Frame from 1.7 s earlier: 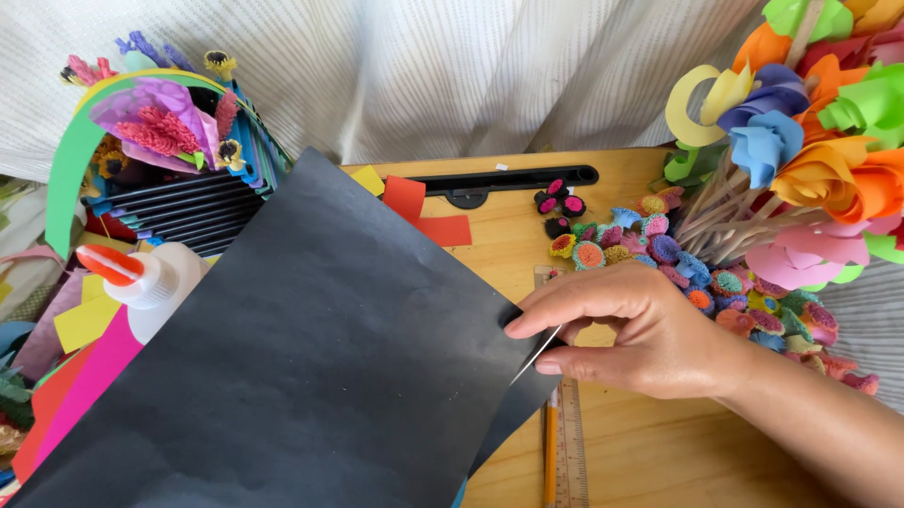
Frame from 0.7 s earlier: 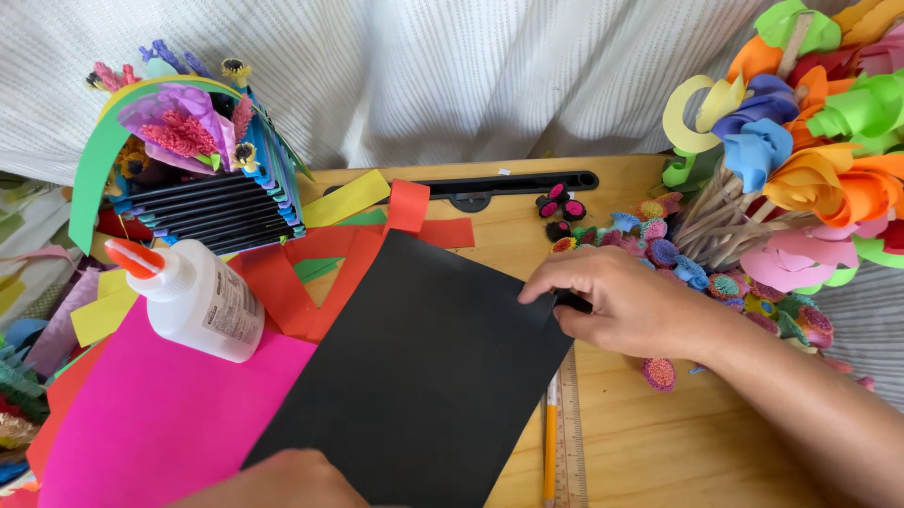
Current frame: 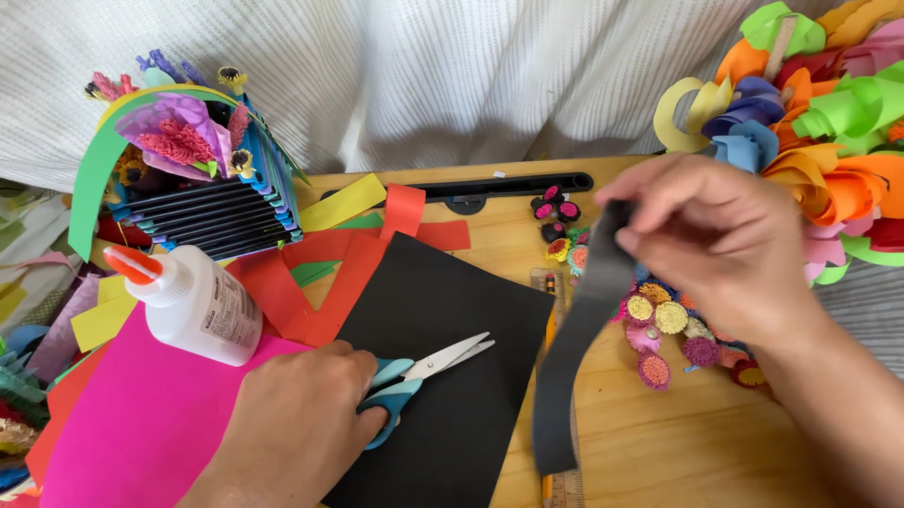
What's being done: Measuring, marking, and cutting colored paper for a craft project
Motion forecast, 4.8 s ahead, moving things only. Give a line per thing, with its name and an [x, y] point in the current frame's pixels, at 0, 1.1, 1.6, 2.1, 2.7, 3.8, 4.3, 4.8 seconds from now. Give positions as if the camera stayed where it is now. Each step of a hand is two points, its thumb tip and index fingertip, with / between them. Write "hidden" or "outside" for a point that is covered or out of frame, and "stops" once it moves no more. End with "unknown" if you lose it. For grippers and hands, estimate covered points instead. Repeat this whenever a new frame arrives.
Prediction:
black paper sheet: [438, 360] [418, 388] [379, 463] stops
blue-handled scissors: [410, 378] [406, 412] [414, 440] [390, 480] [390, 480] [390, 480] [406, 468] [369, 454]
white glue bottle with orange tip: [198, 308] [198, 308] [198, 308] [173, 304] [155, 261] [195, 285] stops
bright pink paper sheet: [148, 409] [148, 409] [148, 409] [148, 409] outside [411, 377] stops
left hand: [378, 413]/[351, 404] [360, 459]/[360, 442] [203, 378]/[127, 290] [166, 320]/[134, 331] [143, 287]/[113, 287] outside [407, 489]/[369, 501] unknown
right hand: [619, 238]/[634, 226] outside/[431, 459] outside/[448, 483] [234, 458]/[277, 401] [258, 410]/[242, 399] [577, 391]/[547, 378] [542, 430]/[540, 406] [540, 437]/[537, 415]

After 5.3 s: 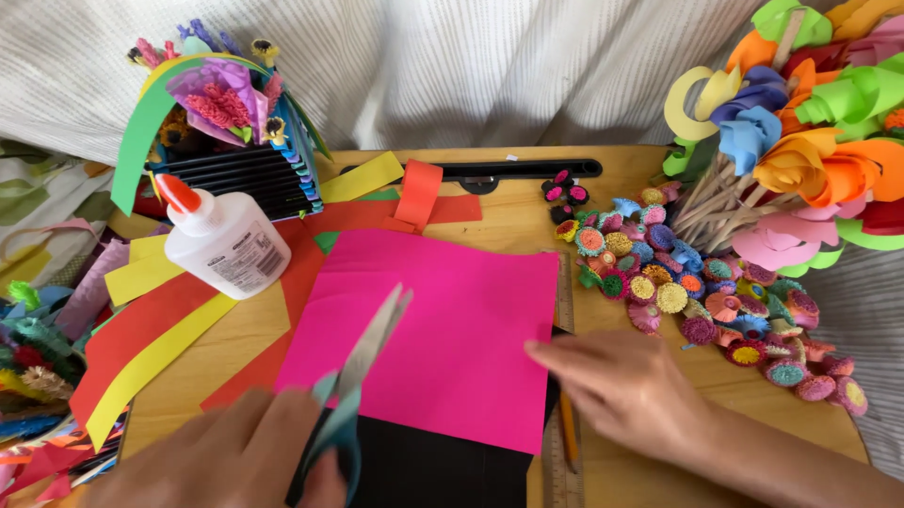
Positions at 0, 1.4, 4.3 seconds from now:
blue-handled scissors: [346, 388] [289, 370] [289, 370]
bright pink paper sheet: [431, 336] [463, 314] [415, 337]
yellow pencil: [568, 428] [568, 428] [425, 355]
clear plastic ruler: [562, 402] [562, 402] [546, 342]
left hand: [322, 417]/[297, 410] [252, 396]/[257, 365] [466, 407]/[438, 355]
right hand: [558, 371]/[532, 350] [579, 213]/[563, 194] [593, 481]/[531, 487]

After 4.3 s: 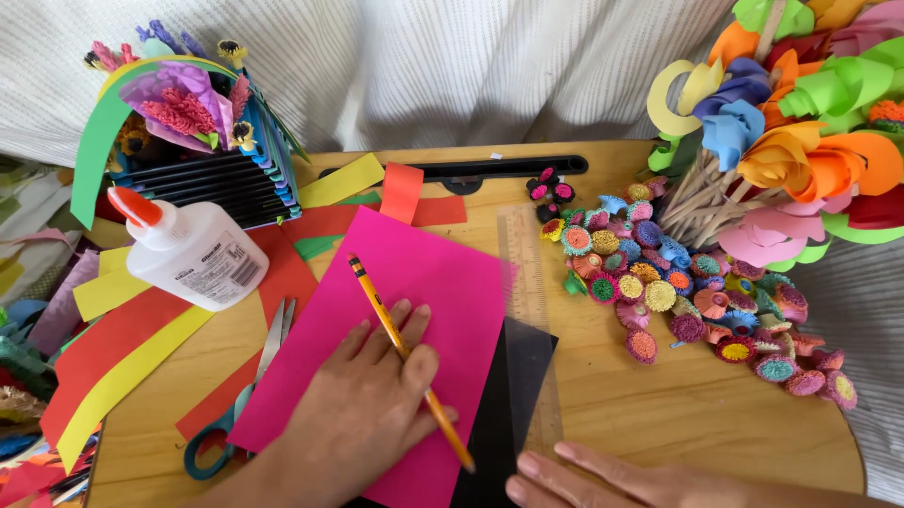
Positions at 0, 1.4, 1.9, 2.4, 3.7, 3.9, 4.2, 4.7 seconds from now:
bright pink paper sheet: [395, 346] [413, 325] stops
yellow pencil: [410, 361] [421, 385] [415, 322] [327, 379] [444, 355] [459, 344] [454, 342] [453, 337]
clear plastic ruler: [530, 346] [491, 349] [490, 342] [495, 342] [496, 331] [497, 330] [496, 326] [494, 319]
left hand: [452, 414]/[422, 362] [477, 399]/[451, 309] [444, 324]/[454, 293] [400, 304]/[433, 292] [471, 345]/[474, 305] [475, 326]/[493, 294] stops
right hand: [580, 485]/[516, 495] [500, 431]/[488, 362] [495, 438]/[481, 329] [495, 442]/[485, 336] [499, 457]/[486, 337] [499, 457]/[487, 335] [501, 454]/[487, 332] [519, 376]/[486, 329]

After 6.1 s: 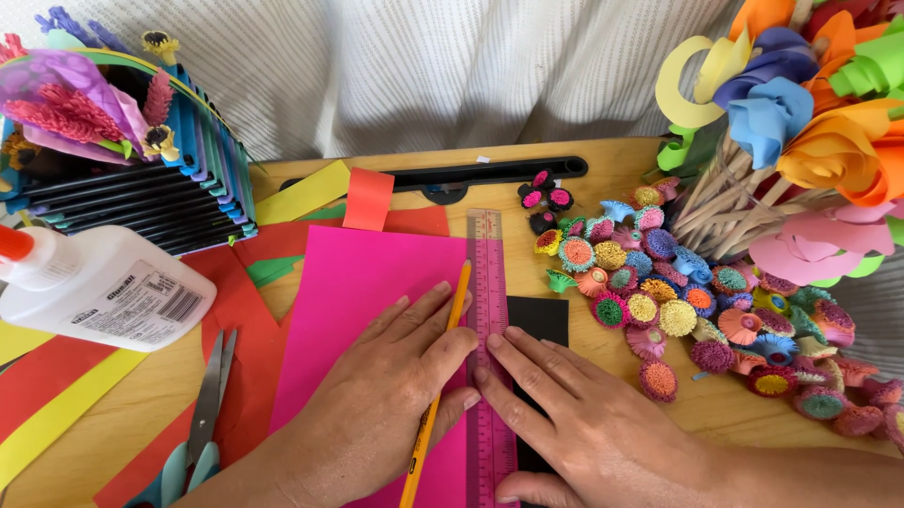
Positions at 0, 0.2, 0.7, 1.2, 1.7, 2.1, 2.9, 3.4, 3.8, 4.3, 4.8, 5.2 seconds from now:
clear plastic ruler: [489, 361] [488, 359] [488, 359] [489, 360] [489, 372] [489, 372] [488, 375] stops
right hand: [490, 498]/[478, 373] [488, 495]/[480, 373] [488, 494]/[479, 370] [489, 494]/[478, 374] [496, 498]/[488, 323] [493, 500]/[487, 325] [503, 484]/[488, 318] [498, 457]/[488, 318] [503, 481]/[488, 317] stops

